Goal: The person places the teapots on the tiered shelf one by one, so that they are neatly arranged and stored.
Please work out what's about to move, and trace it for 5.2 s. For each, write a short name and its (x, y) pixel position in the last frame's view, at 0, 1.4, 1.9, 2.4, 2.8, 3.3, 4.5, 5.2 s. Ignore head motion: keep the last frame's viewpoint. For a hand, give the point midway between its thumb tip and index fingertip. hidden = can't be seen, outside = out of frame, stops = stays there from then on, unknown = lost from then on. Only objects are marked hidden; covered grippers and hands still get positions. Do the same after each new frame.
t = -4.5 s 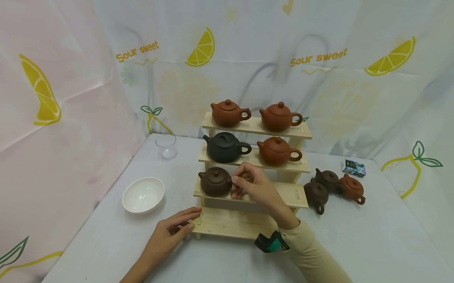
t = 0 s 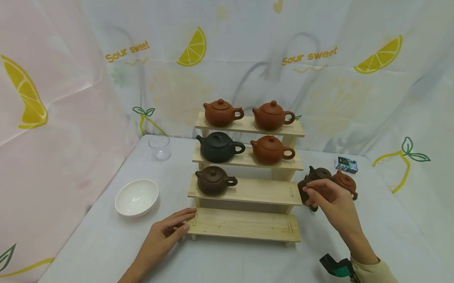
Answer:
right hand: (304, 189) (347, 191) (353, 193) (350, 193) (352, 192) (354, 192) stops

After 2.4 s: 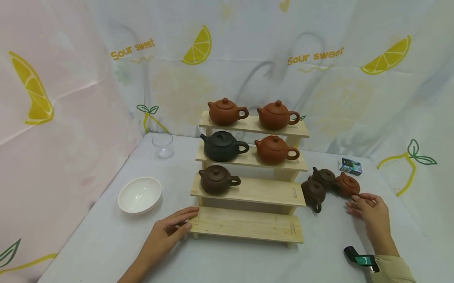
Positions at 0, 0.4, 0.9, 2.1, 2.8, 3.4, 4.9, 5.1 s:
right hand: (354, 195) (356, 194) (358, 194) (362, 194) (361, 195) (361, 195) stops

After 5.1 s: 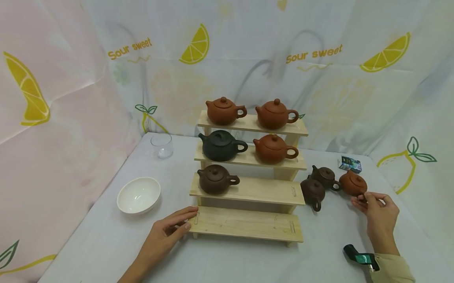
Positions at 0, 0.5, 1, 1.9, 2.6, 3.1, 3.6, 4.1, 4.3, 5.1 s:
red-orange clay teapot: (353, 184) (356, 179) (357, 177) (352, 172) (345, 171) (338, 171) (329, 174) (316, 177) (310, 178) (289, 178)
right hand: (364, 192) (368, 188) (372, 184) (369, 178) (367, 178) (360, 177) (352, 176) (340, 176) (334, 176) (311, 177)

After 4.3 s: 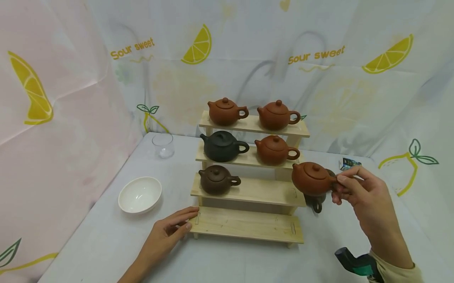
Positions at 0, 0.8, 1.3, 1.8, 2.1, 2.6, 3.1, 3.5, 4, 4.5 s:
red-orange clay teapot: (311, 179) (290, 179) (275, 183) (271, 185) stops
right hand: (335, 178) (312, 178) (295, 182) (289, 184) (287, 185) (284, 186) (284, 186) (289, 186) (307, 186) (328, 185)

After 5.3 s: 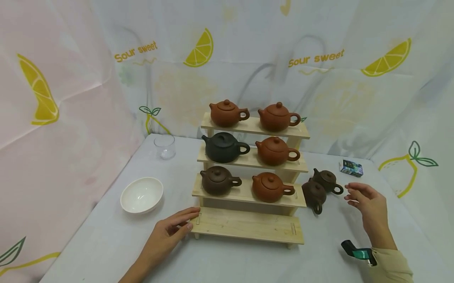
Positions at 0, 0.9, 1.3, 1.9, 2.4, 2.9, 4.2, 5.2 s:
round dark brown clay teapot: (326, 180) (327, 182) (329, 184) (329, 184) (334, 183) (337, 178) (325, 170) (324, 170)
right hand: (345, 185) (337, 190) (340, 191) (338, 191) (344, 191) (348, 185) (340, 178) (342, 178)

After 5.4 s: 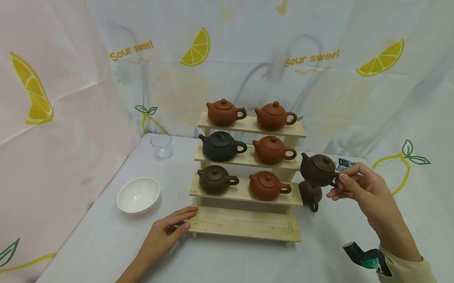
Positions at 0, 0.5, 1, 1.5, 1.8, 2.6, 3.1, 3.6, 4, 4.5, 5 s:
round dark brown clay teapot: (318, 170) (303, 180) (282, 193) (258, 203) (248, 207) (225, 216) (214, 219) stops
right hand: (337, 179) (324, 189) (304, 200) (280, 206) (269, 208) (244, 217) (229, 222) (226, 221) stops

